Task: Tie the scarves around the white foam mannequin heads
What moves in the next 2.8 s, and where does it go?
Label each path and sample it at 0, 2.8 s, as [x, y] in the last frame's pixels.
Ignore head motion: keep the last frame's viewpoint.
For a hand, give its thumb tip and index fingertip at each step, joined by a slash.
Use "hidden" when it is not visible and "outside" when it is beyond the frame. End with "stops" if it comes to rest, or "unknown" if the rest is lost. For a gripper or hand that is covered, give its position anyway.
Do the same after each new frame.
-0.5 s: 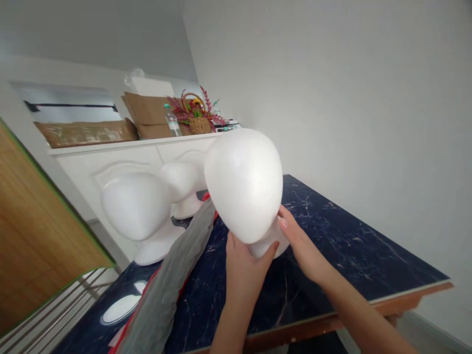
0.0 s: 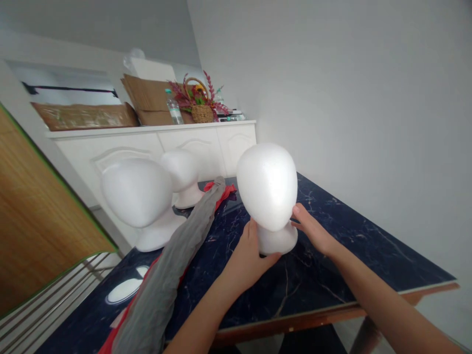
gray scarf: [173, 261] [148, 239]
left hand: [276, 252]/[265, 220] [39, 163]/[51, 160]
right hand: [295, 208]/[283, 206] outside

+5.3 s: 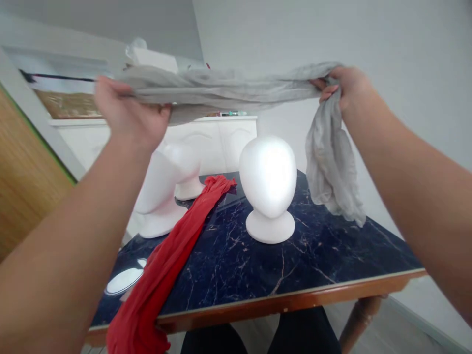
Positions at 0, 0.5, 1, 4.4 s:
gray scarf: [236, 90] [235, 203] [236, 210] [281, 253]
right hand: [328, 82]/[325, 81] [305, 182]/[307, 181] [344, 195]/[342, 195] [284, 230]/[268, 229]

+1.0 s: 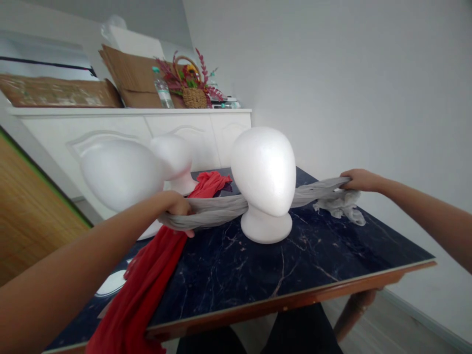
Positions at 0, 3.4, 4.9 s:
gray scarf: [232, 207] [283, 253] [286, 251]
right hand: [342, 189]/[340, 190] [284, 228]/[267, 227] [306, 220]/[301, 215]

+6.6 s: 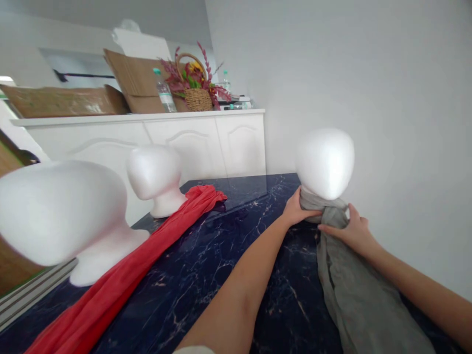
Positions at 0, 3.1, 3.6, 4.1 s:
white foam mannequin head: [325, 171] [320, 179] stops
white foam mannequin head: [74, 218] [77, 220] [139, 231] [280, 256]
gray scarf: [336, 236] [313, 222] stops
left hand: [323, 214]/[303, 185] [101, 244]/[75, 226] unknown

